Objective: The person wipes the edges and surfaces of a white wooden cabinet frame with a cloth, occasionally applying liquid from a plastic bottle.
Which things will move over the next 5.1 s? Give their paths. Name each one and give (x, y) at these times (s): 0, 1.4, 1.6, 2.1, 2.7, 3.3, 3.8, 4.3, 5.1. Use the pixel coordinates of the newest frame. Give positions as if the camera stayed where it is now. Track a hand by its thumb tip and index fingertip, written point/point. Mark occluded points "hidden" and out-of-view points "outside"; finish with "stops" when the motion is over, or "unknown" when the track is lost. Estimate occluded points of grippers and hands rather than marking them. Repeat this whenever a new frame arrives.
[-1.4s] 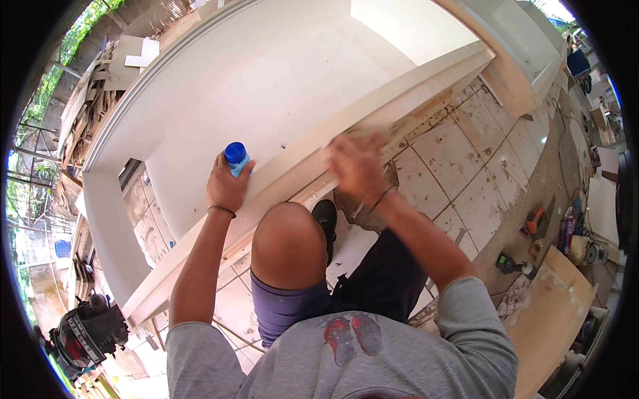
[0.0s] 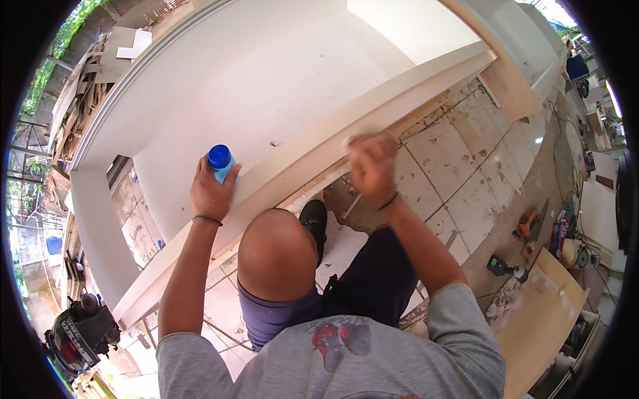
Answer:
plastic bottle with blue cap: (222, 164) (225, 161) (225, 161) (227, 160) (225, 159) (227, 156) (228, 156) (230, 155) (232, 153)
off-white cloth rag: (357, 142) (363, 139) (360, 140) (367, 137) (374, 133) (323, 150) (298, 167) (311, 161) (318, 179)
right hand: (363, 150)/(359, 145) (365, 152)/(359, 148) (367, 151)/(359, 147) (364, 152)/(358, 148) (370, 146)/(365, 142) (319, 168)/(312, 160) (304, 177)/(295, 170) (311, 167)/(306, 164) (312, 158)/(310, 158)

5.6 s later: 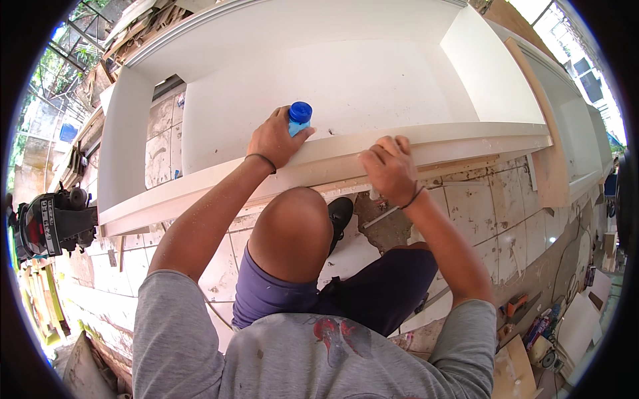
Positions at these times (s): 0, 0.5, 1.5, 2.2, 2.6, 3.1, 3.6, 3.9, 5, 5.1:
plastic bottle with blue cap: (299, 120) (302, 118) (307, 118) (306, 118) (304, 116) (301, 118) (302, 118) (285, 126) (337, 123) (337, 121)
off-white cloth rag: (373, 190) (378, 183) (376, 187) (374, 158) (371, 155) (373, 156) (369, 186) (395, 164) (359, 164) (362, 164)
left hand: (312, 129)/(294, 112) (313, 129)/(295, 112) (316, 129)/(297, 114) (316, 129)/(297, 114) (316, 128)/(298, 111) (312, 128)/(294, 112) (313, 128)/(296, 114) (299, 132)/(284, 119) (349, 135)/(342, 118) (350, 134)/(342, 116)
right hand: (373, 161)/(371, 159) (380, 155)/(384, 157) (375, 158)/(378, 159) (375, 163)/(373, 156) (373, 165)/(367, 157) (374, 162)/(370, 154) (391, 158)/(389, 153) (393, 159)/(397, 154) (353, 167)/(356, 165) (359, 165)/(363, 164)

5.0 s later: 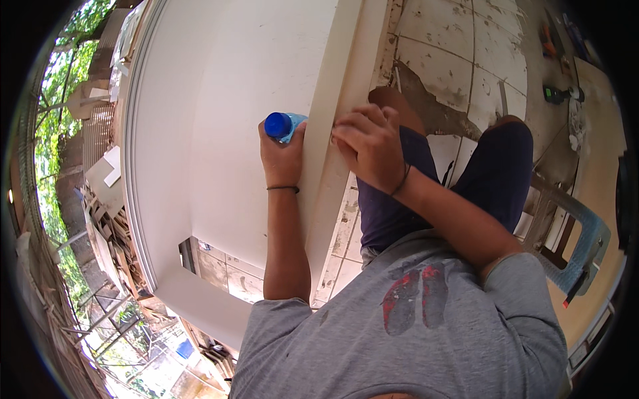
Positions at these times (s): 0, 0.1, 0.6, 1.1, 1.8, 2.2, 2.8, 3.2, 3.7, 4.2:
plastic bottle with blue cap: (286, 128) (284, 127) (280, 129) (279, 127) (272, 137) (270, 132) (251, 134) (248, 130) (248, 130) (241, 116)
off-white cloth rag: (339, 132) (342, 129) (332, 151) (354, 85) (420, 50) (386, 49) (328, 117) (335, 128) stops
left hand: (304, 121)/(282, 120) (303, 121)/(281, 119) (299, 123)/(277, 122) (298, 124)/(275, 120) (286, 128)/(257, 113) (299, 128)/(280, 103) (293, 123)/(286, 100) (295, 122)/(297, 102) (297, 125)/(300, 106) (290, 124)/(299, 100)
right hand: (340, 138)/(340, 136) (340, 131)/(341, 128) (334, 146)/(339, 145) (345, 101)/(345, 100) outside (384, 56)/(383, 40) (319, 112)/(318, 106) (324, 120)/(318, 115) stops

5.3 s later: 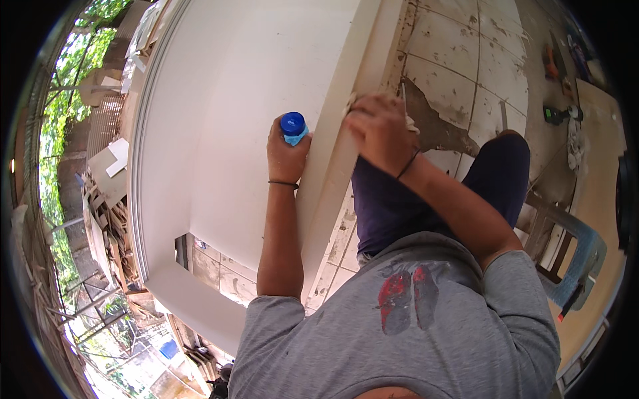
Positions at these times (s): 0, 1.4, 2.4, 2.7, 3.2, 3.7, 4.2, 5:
plastic bottle with blue cap: (294, 130) (293, 129) (292, 131) (291, 132) (294, 129) (287, 132) (294, 138) (292, 82)
off-white cloth rag: (359, 103) (374, 97) (366, 101) (377, 118) (381, 112) (361, 120) (343, 110) outside
left hand: (310, 135)/(295, 122) (306, 133)/(293, 121) (308, 135)/(292, 122) (306, 133)/(292, 122) (307, 133)/(291, 122) (307, 134)/(294, 124) (309, 139)/(295, 128) (306, 71)/(282, 77)
right hand: (354, 123)/(352, 122) (351, 127)/(348, 125) (349, 126)/(353, 118) (342, 149)/(345, 142) (348, 139)/(347, 135) (323, 157)/(316, 148) (352, 126)/(334, 107) outside

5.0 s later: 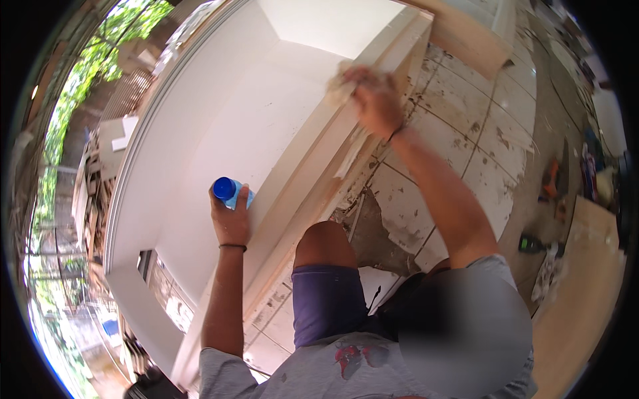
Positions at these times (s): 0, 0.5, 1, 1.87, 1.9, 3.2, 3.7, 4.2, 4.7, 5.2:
plastic bottle with blue cap: (232, 194) (227, 198) (237, 197) (232, 207) (227, 212) (238, 198) stops
off-white cloth rag: (346, 86) (389, 44) (371, 84) (393, 58) (379, 69) (387, 62) (371, 95) (340, 139) (342, 129) (365, 114)
left hand: (245, 187)/(227, 184) (242, 190)/(224, 192) (250, 191)/(230, 192) (246, 201)/(231, 203) (245, 202)/(231, 204) (251, 194)/(236, 197) (250, 193)/(234, 196) stops
right hand: (349, 100)/(340, 91) (381, 57)/(377, 52) (375, 94)/(371, 81) (396, 63)/(395, 60) (396, 64)/(394, 60) (381, 71)/(378, 69) (360, 108)/(361, 108) (325, 164)/(327, 163) (334, 154)/(333, 154) (355, 113)/(358, 113)

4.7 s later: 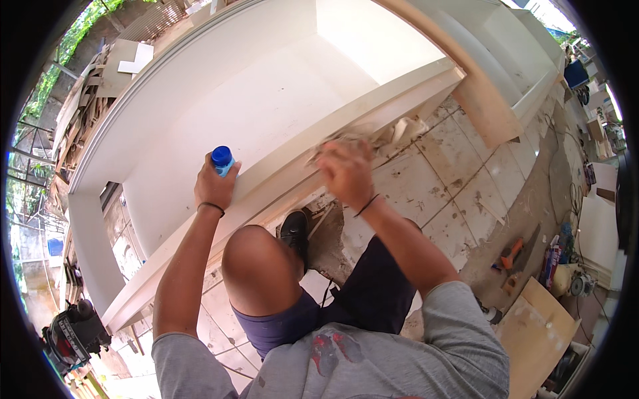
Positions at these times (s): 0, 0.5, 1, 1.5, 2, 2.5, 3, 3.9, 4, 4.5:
plastic bottle with blue cap: (223, 162) (224, 162) (227, 159) (229, 158) (224, 161) (221, 156) (211, 163) (222, 189) stops
off-white cloth rag: (344, 142) (370, 137) (380, 127) (398, 117) (378, 145) (347, 165) (461, 217) (446, 152) (441, 148) (421, 110)
left hand: (238, 164)/(220, 160) (238, 162)/(220, 157) (241, 161)/(222, 156) (243, 160)/(225, 156) (236, 163)/(220, 159) (235, 157)/(218, 154) (227, 160)/(211, 156) (233, 189)/(217, 176) stops
right hand: (328, 161)/(327, 160) (362, 132)/(364, 133) (377, 103)/(374, 102) (385, 87)/(395, 80) (372, 113)/(376, 93) (366, 163)/(358, 147) (478, 216)/(478, 210) (472, 164)/(470, 158) (468, 160)/(467, 153) (452, 108)/(446, 105)

